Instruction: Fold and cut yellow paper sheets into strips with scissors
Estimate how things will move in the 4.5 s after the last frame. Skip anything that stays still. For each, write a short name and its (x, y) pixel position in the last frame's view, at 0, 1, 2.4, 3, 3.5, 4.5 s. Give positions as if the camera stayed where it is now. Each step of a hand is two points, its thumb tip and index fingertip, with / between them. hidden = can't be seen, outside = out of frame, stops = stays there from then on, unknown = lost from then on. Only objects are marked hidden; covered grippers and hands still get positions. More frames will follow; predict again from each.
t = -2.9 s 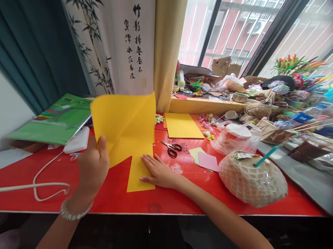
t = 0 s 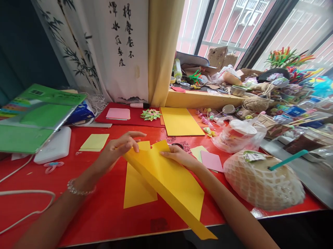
yellow square paper with diagonal crease: (169, 183) (149, 141) (156, 154) (143, 194) (152, 192) (167, 188)
left hand: (133, 143)/(135, 155) (134, 136)/(133, 133) (139, 158)/(149, 161) (142, 139)/(144, 131) (146, 168)/(147, 153) (146, 146)/(147, 147)
right hand: (159, 153)/(159, 157) (174, 135)/(181, 124) (181, 131)/(176, 130) (162, 148)/(158, 144) unknown

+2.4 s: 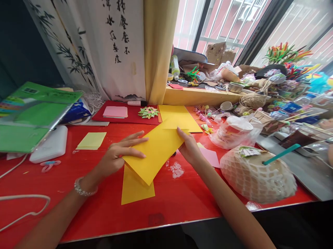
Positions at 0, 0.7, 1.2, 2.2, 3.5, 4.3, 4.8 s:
yellow square paper with diagonal crease: (152, 151) (140, 190) (148, 188) (164, 184) (153, 187) (161, 181) (162, 181)
left hand: (135, 155)/(146, 158) (137, 136)/(141, 128) (143, 165)/(144, 151) (143, 143)/(143, 144) (139, 141)/(139, 138) (143, 145)/(142, 141) (143, 146)/(141, 139)
right hand: (177, 127)/(173, 127) (158, 145)/(155, 141) unknown

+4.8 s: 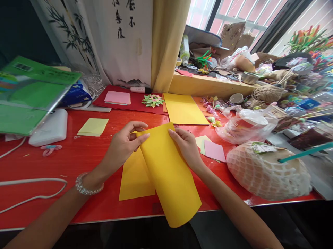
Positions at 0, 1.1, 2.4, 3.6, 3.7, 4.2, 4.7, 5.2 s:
yellow square paper with diagonal crease: (169, 173) (170, 172) (172, 173) (169, 163) (168, 164) (170, 199) (158, 201) (161, 204)
left hand: (150, 134)/(147, 128) (150, 135)/(147, 128) (148, 133)/(142, 141) (154, 139)/(144, 148) (153, 140)/(143, 148) (160, 155)/(148, 161) unknown
right hand: (170, 130)/(170, 140) (172, 129)/(173, 140) (175, 128)/(172, 138) (180, 123)/(178, 133) (183, 121)/(181, 129) (169, 149)/(170, 150) (173, 130)/(165, 146) (163, 144)/(162, 147)

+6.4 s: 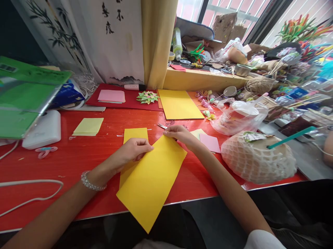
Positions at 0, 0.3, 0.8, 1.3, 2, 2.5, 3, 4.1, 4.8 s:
yellow square paper with diagonal crease: (153, 180) (161, 166) (165, 151) (175, 114) (138, 121) (142, 128) (141, 144) (154, 130) (151, 135)
left hand: (156, 147)/(146, 154) (153, 145)/(143, 151) (149, 143)/(136, 148) (135, 126)/(135, 136) (140, 125)/(136, 133) (142, 131)/(126, 141) (118, 119)/(105, 126) (149, 140)/(147, 146) (140, 132)/(139, 135)
right hand: (162, 133)/(166, 137) (169, 124)/(172, 130) (179, 118)/(179, 124) (208, 106)/(201, 109) (142, 153)/(141, 162) (147, 147)/(145, 160) (140, 165)/(142, 178) (148, 145)/(144, 156) (144, 154)/(142, 168)

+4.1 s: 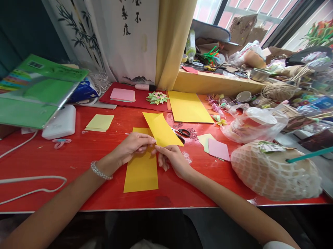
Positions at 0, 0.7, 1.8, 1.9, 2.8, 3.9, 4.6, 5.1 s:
yellow square paper with diagonal crease: (162, 131) (159, 136) (155, 148) (154, 148) (134, 140) (146, 155) (152, 164) (147, 166)
left hand: (157, 141)/(154, 146) (148, 132)/(146, 134) (135, 126)/(133, 127) (134, 126)/(132, 127) (127, 120)/(127, 121) (144, 125)/(140, 124) (149, 127)/(147, 129) (147, 126)/(148, 128)
right hand: (156, 145)/(150, 156) (151, 154)/(148, 168) (143, 178)/(140, 189) (143, 179)/(140, 190) (148, 230)/(137, 236) (173, 126)/(165, 127) (170, 131)/(167, 134) (166, 134)/(165, 136)

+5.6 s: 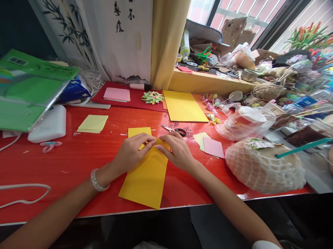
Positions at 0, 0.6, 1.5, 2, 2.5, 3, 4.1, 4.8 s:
yellow square paper with diagonal crease: (147, 174) (150, 175) (168, 153) (170, 153) (149, 195) (151, 191) (164, 167) (146, 194)
left hand: (155, 142)/(156, 144) (158, 148)/(156, 153) (150, 149)/(143, 151) (133, 147)/(127, 151) (160, 143)/(159, 147) (159, 149)/(153, 153) (149, 137)/(147, 143) (158, 147)/(153, 153)
right hand: (155, 145)/(157, 144) (175, 130)/(174, 136) (186, 121)/(186, 125) (184, 124)/(185, 129) (158, 138)/(164, 145) (162, 136)/(167, 142) (175, 126)/(177, 133) (159, 139)/(163, 145)

